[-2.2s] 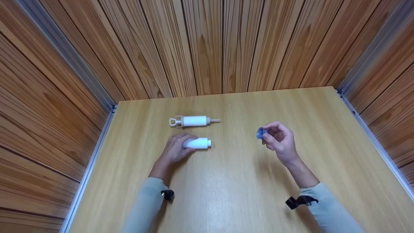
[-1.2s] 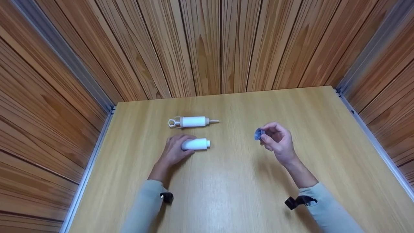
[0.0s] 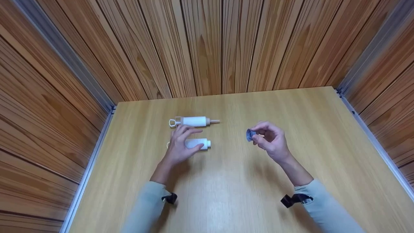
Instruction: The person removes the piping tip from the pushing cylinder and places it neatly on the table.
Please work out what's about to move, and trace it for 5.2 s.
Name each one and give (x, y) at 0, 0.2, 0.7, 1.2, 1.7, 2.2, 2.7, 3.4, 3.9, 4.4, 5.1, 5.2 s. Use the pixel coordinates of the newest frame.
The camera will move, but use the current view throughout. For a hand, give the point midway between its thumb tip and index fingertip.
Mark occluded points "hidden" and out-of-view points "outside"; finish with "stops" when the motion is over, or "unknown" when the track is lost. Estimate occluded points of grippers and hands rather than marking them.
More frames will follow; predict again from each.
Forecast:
gray screw ring: (250, 135) (247, 137) (241, 140) (238, 141) (235, 141) (235, 142) (235, 142) (230, 140) (230, 141) (231, 142) (235, 144) (235, 144)
gray piping tip: hidden hidden hidden hidden hidden hidden hidden (237, 141) (237, 143) (238, 144) (229, 145) (228, 145)
left hand: (205, 138) (212, 138) (226, 140) (233, 141) (235, 142) (236, 143) (236, 142) (230, 140) (229, 141) (231, 142) (234, 144) (234, 144)
right hand: (254, 134) (251, 136) (246, 139) (242, 140) (239, 141) (238, 142) (240, 142) (249, 137) (246, 140) (244, 145) stops

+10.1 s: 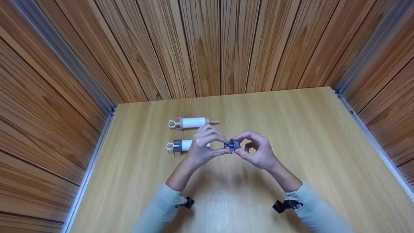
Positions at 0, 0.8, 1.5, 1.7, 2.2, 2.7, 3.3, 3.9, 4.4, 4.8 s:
gray screw ring: (235, 145) (239, 143) (249, 144) (251, 145) (260, 145) (270, 145) (271, 139) stops
gray piping tip: (228, 146) (225, 144) (213, 145) (212, 146) (223, 144) (233, 143) (235, 136) (240, 137) (245, 140) (244, 142)
left hand: (233, 146) (227, 144) (214, 145) (214, 146) (224, 143) (233, 142) (236, 136) (242, 138) (247, 141) (246, 142)
right hand: (238, 145) (243, 144) (254, 146) (255, 146) (264, 146) (274, 147) (275, 140) (274, 137) stops

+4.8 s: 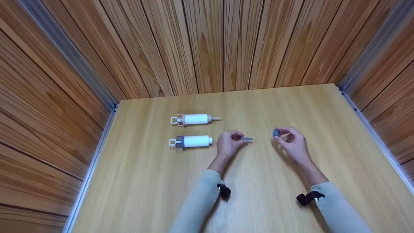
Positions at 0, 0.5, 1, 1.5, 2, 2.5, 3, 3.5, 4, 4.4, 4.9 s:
left hand: (249, 139) (246, 138) (245, 138) (245, 138) (245, 139) (245, 138) (245, 133) (241, 123) (226, 114) (214, 112) (203, 114)

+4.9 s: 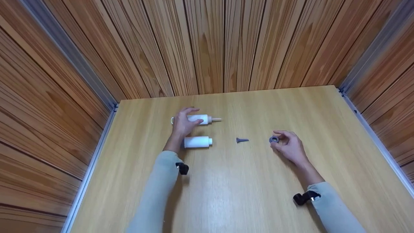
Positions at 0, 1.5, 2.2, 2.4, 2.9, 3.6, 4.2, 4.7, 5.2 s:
white piping cylinder with beige collar: (195, 119) (197, 121) (195, 120) (194, 116) (195, 116) (201, 121) (213, 130) (223, 136) (226, 139)
left hand: (204, 115) (197, 123) (196, 122) (195, 118) (196, 116) (201, 122) (211, 129) (221, 135) (225, 138)
right hand: (276, 138) (274, 121) (273, 121) (271, 121) (269, 125) (263, 131) (255, 133) (248, 136) (245, 140)

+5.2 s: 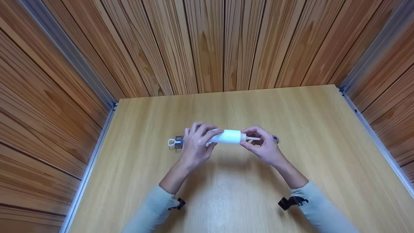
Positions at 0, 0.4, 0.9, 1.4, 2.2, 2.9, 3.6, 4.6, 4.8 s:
white piping cylinder with beige collar: (224, 137) (225, 139) (224, 143) (225, 146) (225, 147) (225, 146) (225, 146) (224, 143) (223, 143)
left hand: (224, 137) (227, 139) (231, 145) (232, 148) (233, 148) (233, 147) (234, 148) (230, 145) (230, 145)
right hand: (245, 139) (244, 140) (245, 142) (245, 146) stops

